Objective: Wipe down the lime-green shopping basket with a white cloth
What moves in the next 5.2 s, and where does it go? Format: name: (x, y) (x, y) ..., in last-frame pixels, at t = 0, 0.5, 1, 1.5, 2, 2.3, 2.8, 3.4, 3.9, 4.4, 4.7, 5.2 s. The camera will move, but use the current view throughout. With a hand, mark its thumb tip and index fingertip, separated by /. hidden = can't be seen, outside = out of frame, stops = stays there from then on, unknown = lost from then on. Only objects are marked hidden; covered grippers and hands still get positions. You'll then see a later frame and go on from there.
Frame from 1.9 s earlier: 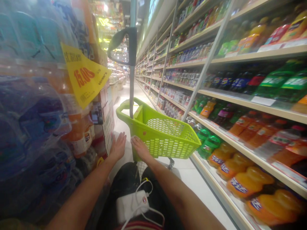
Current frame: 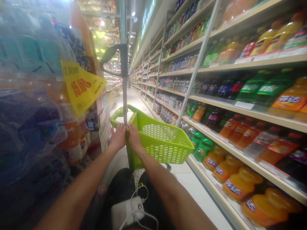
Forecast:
lime-green shopping basket cart: (151, 137) (150, 137) (148, 133) (146, 134) (143, 134) (142, 133) (138, 133) (136, 135) (139, 134) (142, 135) (143, 135) (144, 134)
white cloth: (129, 125) (144, 133) (142, 128) (139, 126) (136, 125) (133, 124) (137, 125) (146, 126) (156, 124) (153, 124) (154, 124) (157, 124)
left hand: (124, 136)/(126, 126) (121, 133)/(123, 123) (127, 136)/(128, 126) (124, 132)/(128, 125) (128, 135)/(129, 124) (128, 135)/(129, 125) (133, 140)/(131, 125) (138, 139)/(141, 128) (138, 137)/(139, 124) (137, 137)/(138, 124) stops
right hand: (129, 131)/(126, 125) (148, 143)/(143, 132) (143, 136)/(138, 128) (141, 134)/(138, 125) (136, 135)/(132, 125) (135, 133)/(129, 124) (141, 130)/(136, 123) (150, 131)/(144, 123) (158, 131)/(152, 123) (154, 132)/(150, 122) (156, 132)/(151, 123) (159, 132)/(154, 123)

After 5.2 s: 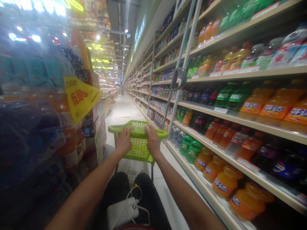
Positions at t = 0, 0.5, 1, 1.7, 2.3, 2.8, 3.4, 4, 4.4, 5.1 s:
white cloth: (147, 128) (138, 127) (146, 130) (134, 130) (123, 128) (122, 128) (131, 127) (144, 130) (136, 130) (151, 130)
left hand: (129, 142)/(131, 128) (128, 143)/(130, 129) (146, 134)/(147, 126) (133, 132)/(134, 126) (122, 130)/(125, 125) (121, 129)/(124, 125) (130, 130)/(132, 126) (141, 131)/(144, 126) (136, 138)/(134, 126) (135, 141)/(131, 127)
right hand: (150, 135)/(145, 127) (139, 134)/(135, 126) (147, 138)/(149, 127) (151, 140)/(149, 131) (151, 140)/(150, 131) (158, 138)/(157, 129) (156, 139)/(155, 130) (152, 134)/(150, 125) (136, 133)/(137, 126) (150, 137)/(147, 130)

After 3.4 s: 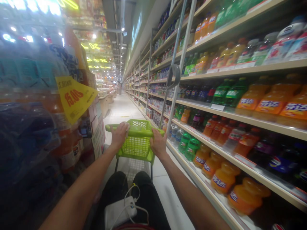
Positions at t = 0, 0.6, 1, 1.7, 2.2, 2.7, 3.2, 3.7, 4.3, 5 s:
white cloth: (127, 127) (140, 129) (133, 130) (147, 129) (145, 127) (148, 130) (149, 127) (154, 127) (150, 127) (144, 127)
left hand: (126, 130)/(129, 125) (137, 130)/(140, 125) (132, 138)/(130, 126) (132, 140)/(128, 126) (128, 139)/(123, 127) (131, 141)/(126, 128) (129, 141)/(126, 129) (125, 141)/(124, 129) (122, 140)/(120, 128) (123, 140)/(122, 129)
right hand: (152, 138)/(151, 129) (148, 133)/(146, 124) (132, 133)/(133, 126) (147, 136)/(143, 129) (150, 133)/(147, 125) (146, 137)/(145, 129) (148, 135)/(146, 128) (154, 135)/(151, 127) (150, 134)/(146, 128) (144, 132)/(142, 127)

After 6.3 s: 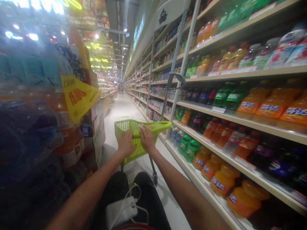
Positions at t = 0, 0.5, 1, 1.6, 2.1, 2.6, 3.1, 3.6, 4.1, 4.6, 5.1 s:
white cloth: (141, 128) (146, 129) (150, 133) (161, 128) (160, 127) (163, 128) (157, 130) (153, 133) (148, 136) (146, 139) (143, 139)
left hand: (134, 144)/(133, 131) (136, 145)/(135, 133) (140, 147)/(140, 134) (146, 145)/(145, 133) (149, 145)/(149, 133) (145, 147)/(146, 135) (142, 149)/(141, 137) (139, 150)/(140, 139) (147, 142)/(148, 135) (142, 140)/(145, 137) (144, 141)/(145, 137)
right hand: (143, 134)/(139, 128) (147, 133)/(144, 128) (153, 134)/(149, 132) (162, 136)/(158, 129) (161, 134)/(157, 129) (161, 135)/(157, 130) (157, 137)/(154, 132) (153, 140)/(150, 133) (149, 140)/(147, 132) (153, 142)/(151, 133) (147, 140)/(145, 134)

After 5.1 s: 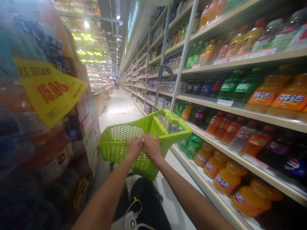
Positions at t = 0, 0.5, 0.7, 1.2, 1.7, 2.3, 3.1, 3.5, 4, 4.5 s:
white cloth: (141, 141) (120, 141) (126, 141) (116, 142) (114, 141) (127, 141) (142, 139) (152, 136) (155, 137) (137, 140)
left hand: (142, 142)/(143, 138) (120, 143)/(122, 138) (124, 145)/(127, 139) (113, 144)/(117, 139) (112, 143)/(114, 138) (124, 144)/(127, 138) (139, 142)/(142, 137) (151, 140)/(155, 136) (155, 142)/(158, 138) (134, 145)/(139, 139)
right hand: (146, 142)/(143, 135) (146, 145)/(143, 138) (144, 146)/(141, 139) (144, 147)/(141, 139) (145, 146)/(142, 138) (142, 146)/(139, 137) (153, 144)/(151, 134) (158, 142)/(155, 133) (169, 144)/(167, 133) (152, 146)/(148, 136)

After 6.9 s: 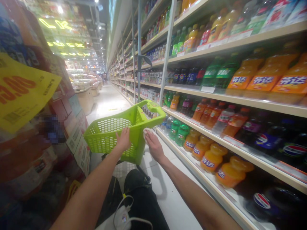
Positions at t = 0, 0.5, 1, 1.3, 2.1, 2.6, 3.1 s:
white cloth: (147, 133) (143, 134) (143, 130) (138, 128) (126, 132) (119, 135) (113, 144)
left hand: (129, 141)/(130, 127) (127, 140)/(130, 128) (119, 147)/(121, 135) (117, 151)/(119, 139) (114, 154)/(117, 141) (110, 155)/(113, 143) (103, 157)/(105, 145)
right hand: (150, 140)/(145, 134) (144, 143)/(139, 138) (145, 140)/(140, 134) (140, 139)/(135, 133) (128, 141)/(123, 136) (123, 145)/(116, 140) (116, 151)/(110, 147)

